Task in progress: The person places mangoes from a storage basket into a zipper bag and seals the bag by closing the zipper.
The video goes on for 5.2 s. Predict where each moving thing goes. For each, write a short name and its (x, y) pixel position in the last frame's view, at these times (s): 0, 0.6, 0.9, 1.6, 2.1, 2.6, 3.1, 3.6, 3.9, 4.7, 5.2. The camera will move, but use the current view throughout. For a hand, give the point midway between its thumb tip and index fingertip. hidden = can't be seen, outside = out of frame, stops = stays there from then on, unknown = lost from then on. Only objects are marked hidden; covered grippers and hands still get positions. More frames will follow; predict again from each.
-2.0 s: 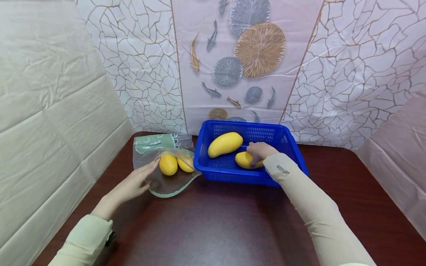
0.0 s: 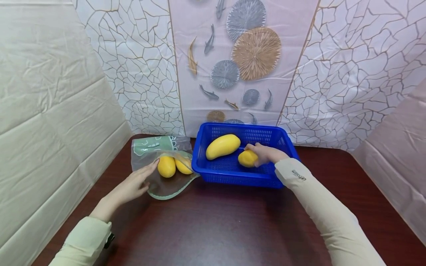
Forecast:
small yellow mango: (250, 158) (252, 158) (250, 156) (249, 154) (248, 154) (248, 154) (247, 155) (246, 158) (244, 159) (232, 167) (219, 173)
right hand: (254, 158) (257, 158) (255, 156) (253, 154) (253, 153) (253, 152) (251, 154) (250, 156) (248, 158) (236, 166) (224, 172)

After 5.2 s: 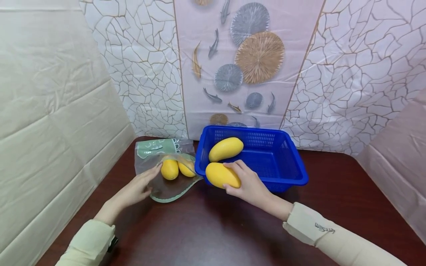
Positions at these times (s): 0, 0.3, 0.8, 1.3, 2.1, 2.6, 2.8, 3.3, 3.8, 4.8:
small yellow mango: (222, 176) (217, 181) (204, 192) (197, 195) (191, 195) (188, 196) (188, 196) (184, 197) (180, 193) (175, 187)
right hand: (227, 174) (221, 180) (208, 191) (202, 194) (195, 193) (191, 195) (190, 195) (189, 197) (186, 196) (177, 192)

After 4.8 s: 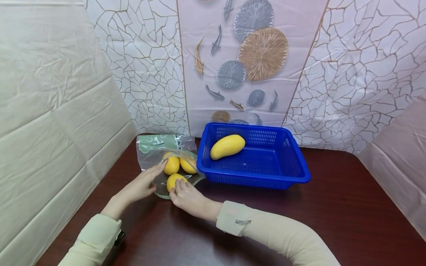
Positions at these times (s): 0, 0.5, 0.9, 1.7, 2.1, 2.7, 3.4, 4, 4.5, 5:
small yellow mango: (177, 184) (177, 178) (177, 174) (177, 166) stops
right hand: (180, 189) (180, 184) (179, 180) (177, 175) (174, 174) (169, 176) (177, 182) (177, 186) (181, 188) (193, 185)

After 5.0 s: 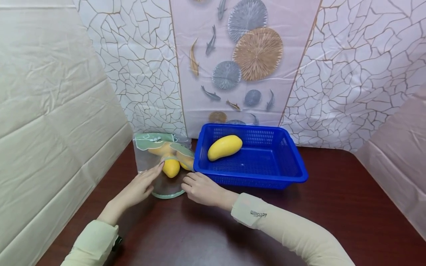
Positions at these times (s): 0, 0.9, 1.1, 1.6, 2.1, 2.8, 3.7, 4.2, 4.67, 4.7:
right hand: (190, 187) (207, 166) (214, 160) (227, 150) (230, 148) (230, 144) (231, 143) (234, 148) stops

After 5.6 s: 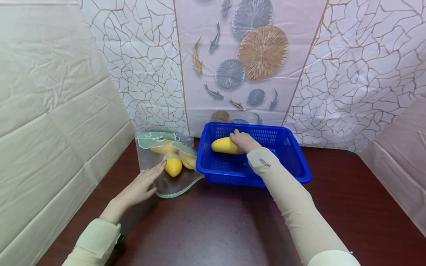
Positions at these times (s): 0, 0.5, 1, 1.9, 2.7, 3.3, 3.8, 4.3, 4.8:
large yellow mango: (228, 146) (232, 140) (235, 140) (239, 138) (238, 141) (238, 144) (240, 151) (239, 155) (232, 160)
right hand: (238, 145) (242, 140) (245, 141) (244, 137) (245, 141) (244, 144) (245, 151) (243, 156) (237, 162)

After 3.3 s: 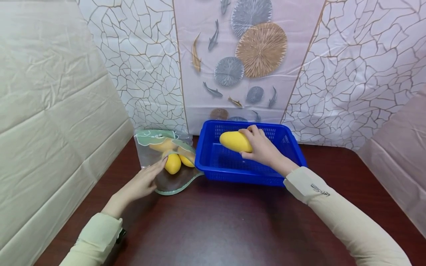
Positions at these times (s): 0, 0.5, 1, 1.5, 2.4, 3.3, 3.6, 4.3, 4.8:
large yellow mango: (237, 142) (239, 148) (238, 152) (231, 157) (214, 177) (198, 187) (191, 190) (188, 189) (185, 183)
right hand: (243, 142) (244, 148) (242, 153) (236, 160) (219, 181) (203, 192) (194, 197) (189, 194) (185, 186)

